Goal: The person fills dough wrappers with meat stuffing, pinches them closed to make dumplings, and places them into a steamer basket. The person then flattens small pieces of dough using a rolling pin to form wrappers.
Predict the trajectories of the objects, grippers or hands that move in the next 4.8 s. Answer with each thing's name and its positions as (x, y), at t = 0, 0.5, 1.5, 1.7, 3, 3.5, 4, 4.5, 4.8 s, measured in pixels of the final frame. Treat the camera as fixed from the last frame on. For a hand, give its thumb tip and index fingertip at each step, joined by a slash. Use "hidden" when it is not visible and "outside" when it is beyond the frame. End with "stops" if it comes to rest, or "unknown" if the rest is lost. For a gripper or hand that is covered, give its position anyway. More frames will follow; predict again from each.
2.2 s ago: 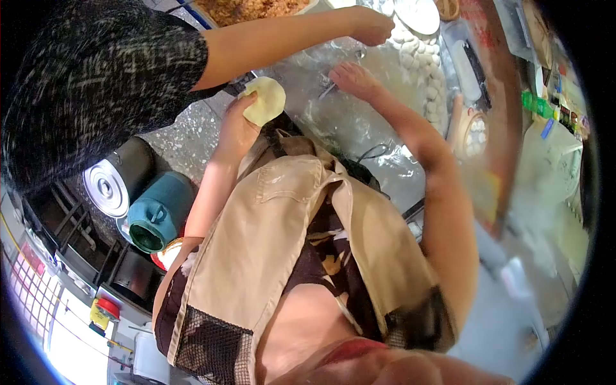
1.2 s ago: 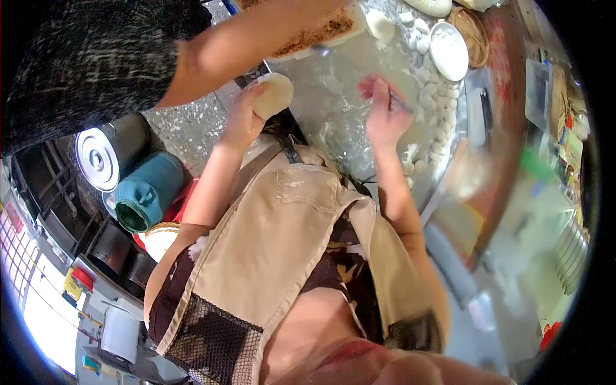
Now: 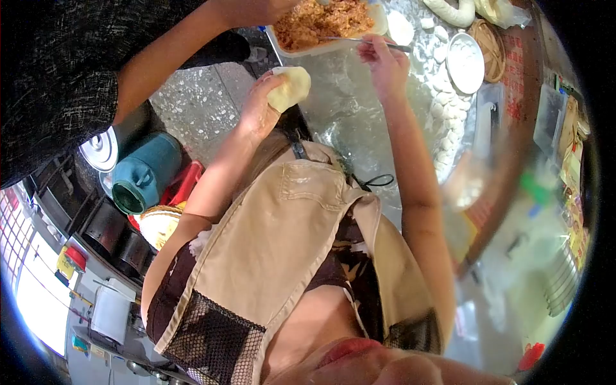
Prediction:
dough wrapper folded into a dumpling: (289, 88) (351, 56) (368, 65) (357, 72) (405, 164) (406, 169) (420, 179) (417, 174) (416, 172)
metal spoon: (354, 40) (391, 98) (410, 116) (412, 58) hidden hidden hidden hidden hidden
left hand: (279, 77)/(289, 70) (324, 34)/(348, 26) (351, 36)/(374, 37) (346, 50)/(360, 49) (416, 165)/(414, 155) (419, 166)/(415, 159) (432, 176)/(431, 169) (425, 174)/(424, 166) (421, 175)/(419, 166)
right hand: (375, 37)/(361, 38) (402, 117)/(399, 110) (407, 145)/(412, 136) (409, 68)/(409, 59) (420, 178)/(424, 173) (417, 185)/(421, 179) (425, 193)/(424, 186) (421, 190)/(425, 187) (419, 188)/(425, 187)

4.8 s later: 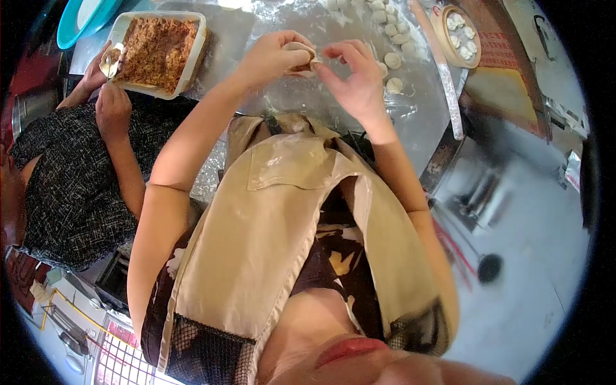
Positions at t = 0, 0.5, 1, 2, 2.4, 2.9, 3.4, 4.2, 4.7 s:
left hand: (308, 53)/(310, 51) (300, 42)/(310, 35) (301, 48)/(307, 43) (301, 46)/(309, 41) (299, 53)/(308, 47) (295, 47)/(303, 39) (296, 51)/(305, 41) (291, 33)/(320, 50) (298, 38)/(308, 55)
right hand: (324, 64)/(328, 58) (321, 59)/(326, 54) (319, 58)/(321, 53) (314, 67)/(316, 61) (315, 65)/(316, 58) (316, 64)/(318, 61) (314, 67)/(312, 59) (312, 63)/(317, 54) (308, 67)/(312, 58)

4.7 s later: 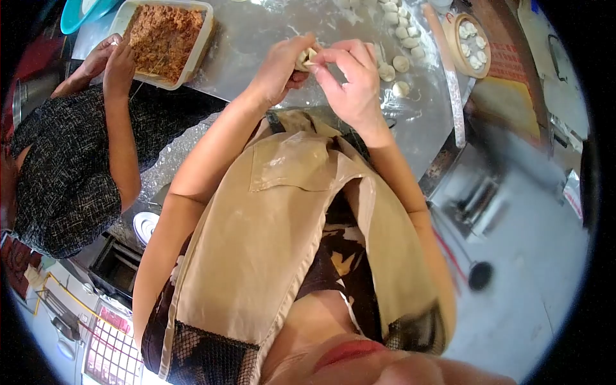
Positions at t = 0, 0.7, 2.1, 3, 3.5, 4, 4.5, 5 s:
dough wrapper folded into a dumpling: (306, 60) (306, 61) (309, 63) (305, 67) (300, 68) (311, 69) (315, 65) (315, 48)
left hand: (308, 36)/(316, 55) (315, 39)/(319, 54) (312, 34)/(322, 62) (317, 40)/(320, 66) (324, 45)/(325, 78) (310, 28)/(331, 69) (302, 28)/(329, 64) (284, 21)/(326, 37)
right hand: (317, 68)/(321, 60) (321, 65)/(323, 57) (324, 69)/(326, 62) (319, 69)/(319, 60) (319, 68)/(318, 62) (327, 70)/(326, 58) (330, 73)/(330, 50) (322, 59)/(330, 59)

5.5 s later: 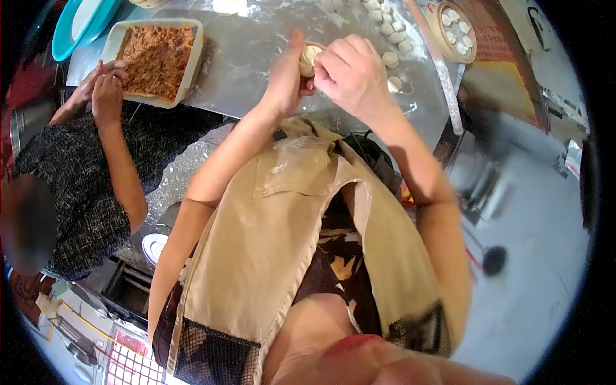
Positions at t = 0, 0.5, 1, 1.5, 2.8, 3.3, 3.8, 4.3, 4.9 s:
dough wrapper folded into a dumpling: (310, 60) (319, 49) (335, 50) (345, 60) hidden (459, 40) hidden hidden hidden
left hand: (295, 33)/(324, 57) (287, 31)/(327, 37) (311, 27)/(346, 36) (325, 33)/(354, 48) (325, 34)/(320, 13) (322, 35)/(317, 21) (317, 35)/(313, 23) (319, 32)/(312, 19) (282, 10)/(280, 1)
right hand: (321, 69)/(325, 66) (328, 64)/(340, 52) (343, 58)/(349, 57) (340, 65)/(339, 47) (350, 67)/(347, 55) (456, 40)/(463, 36) (450, 31)/(455, 26) outside unknown

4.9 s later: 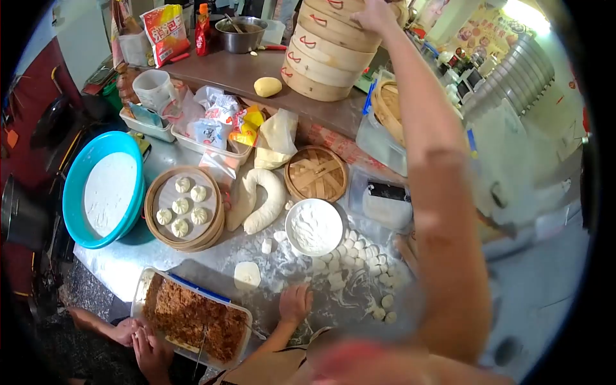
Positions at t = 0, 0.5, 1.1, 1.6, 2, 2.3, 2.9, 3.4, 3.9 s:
bamboo steamer basket: (354, 6) (469, 151) (456, 243) (445, 243) (442, 241) (444, 239) (463, 242) (442, 238) (439, 240)
left hand: (311, 293)/(308, 284) (309, 292)/(306, 286) (313, 290)/(305, 281) (312, 289)/(304, 280) (310, 288)/(301, 279) (310, 290)/(301, 281) (311, 290)/(303, 280) (381, 274)/(388, 270) (314, 283)/(306, 276)
right hand: (357, 10)/outside (513, 195)/(517, 183) (451, 270)/(456, 264) (428, 251)/(434, 248) (431, 244)/(437, 242) (433, 250)/(438, 246) (445, 264)/(451, 260) (429, 245)/(436, 240) (428, 250)/(433, 246)

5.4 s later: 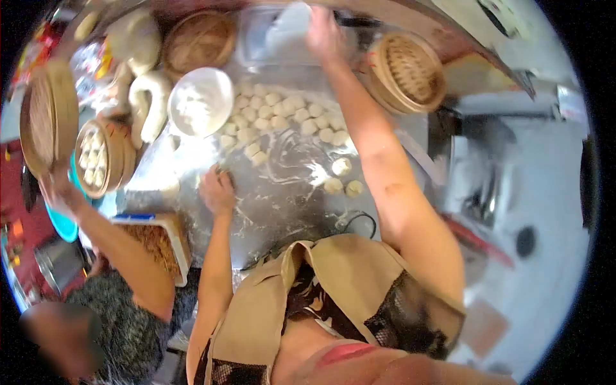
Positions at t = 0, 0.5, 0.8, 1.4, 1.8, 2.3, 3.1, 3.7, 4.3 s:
round white steamer liner: (292, 29) (401, 66) (407, 67) (418, 82) stops
pleated dumpling: (354, 189) (354, 189) (354, 189) (354, 189) (354, 189) (350, 187) (374, 194) (412, 80) (413, 88)
left hand: (224, 172)/(216, 165) (224, 173)/(216, 164) (224, 173)/(214, 166) (223, 174)/(215, 167) (224, 173)/(215, 166) (226, 172)/(217, 165) (297, 215)/(302, 192) (266, 195)/(258, 176) (266, 194)/(258, 176)
right hand: (315, 18)/(318, 13) (425, 60)/(424, 58) (430, 62)/(433, 61) (348, 98)/(353, 84) (439, 113)/(455, 106) (343, 194)/(352, 175) (373, 191)/(373, 183) (405, 85)/(408, 71) (343, 172)/(327, 164)

